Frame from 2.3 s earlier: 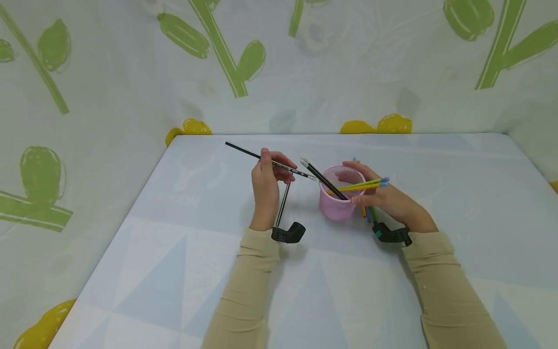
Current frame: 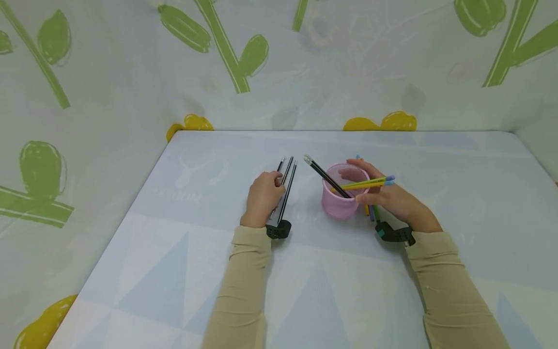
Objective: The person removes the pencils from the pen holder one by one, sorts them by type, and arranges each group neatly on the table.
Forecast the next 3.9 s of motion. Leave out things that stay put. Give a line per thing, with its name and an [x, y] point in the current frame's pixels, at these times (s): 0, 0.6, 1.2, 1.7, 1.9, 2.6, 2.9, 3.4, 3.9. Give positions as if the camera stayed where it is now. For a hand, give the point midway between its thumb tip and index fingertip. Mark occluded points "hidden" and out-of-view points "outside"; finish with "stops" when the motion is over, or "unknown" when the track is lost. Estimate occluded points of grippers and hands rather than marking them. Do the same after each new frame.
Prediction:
yellow-green pencil with blue cap: [366, 182] [366, 182] [366, 182] [366, 182] [366, 182] [366, 182] [366, 183] [372, 177] [391, 160]
left hand: [279, 181] [284, 179] [301, 177] [324, 185] [332, 182] [343, 180] stops
right hand: [351, 180] [351, 180] [351, 180] [351, 180] [352, 181] [353, 180] [360, 184] [367, 176] [388, 158]

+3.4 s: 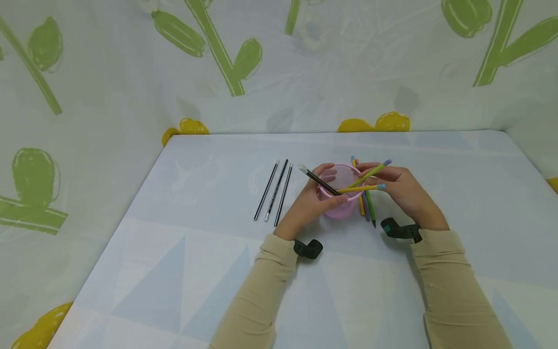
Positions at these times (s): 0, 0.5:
yellow-green pencil with blue cap: [366, 176] [384, 160]
right hand: [362, 176] [382, 158]

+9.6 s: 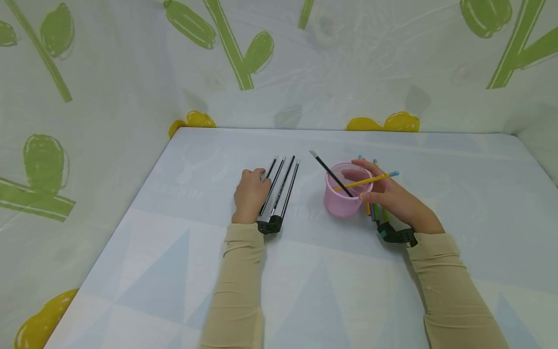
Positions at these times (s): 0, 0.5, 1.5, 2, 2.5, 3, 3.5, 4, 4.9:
orange-yellow pencil with blue cap: [367, 181] [367, 181] [367, 181] [367, 181] [367, 181] [367, 181] [367, 181] [368, 181] [391, 162]
left hand: [264, 175] [278, 162] [327, 175] [336, 176] [343, 178] stops
right hand: [356, 180] [356, 180] [355, 180] [355, 180] [356, 180] [359, 179] [363, 183] [365, 182] [399, 157]

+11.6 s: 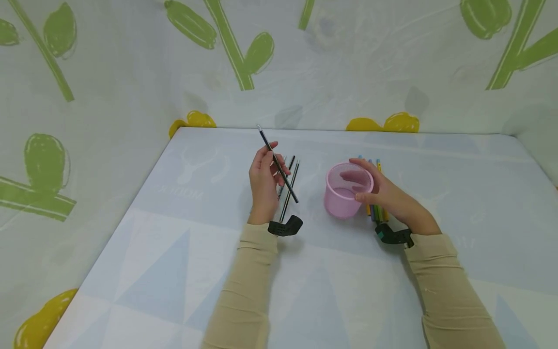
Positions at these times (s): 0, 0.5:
black pencil with white eraser: [278, 164] [251, 166]
left hand: [272, 147] [245, 150]

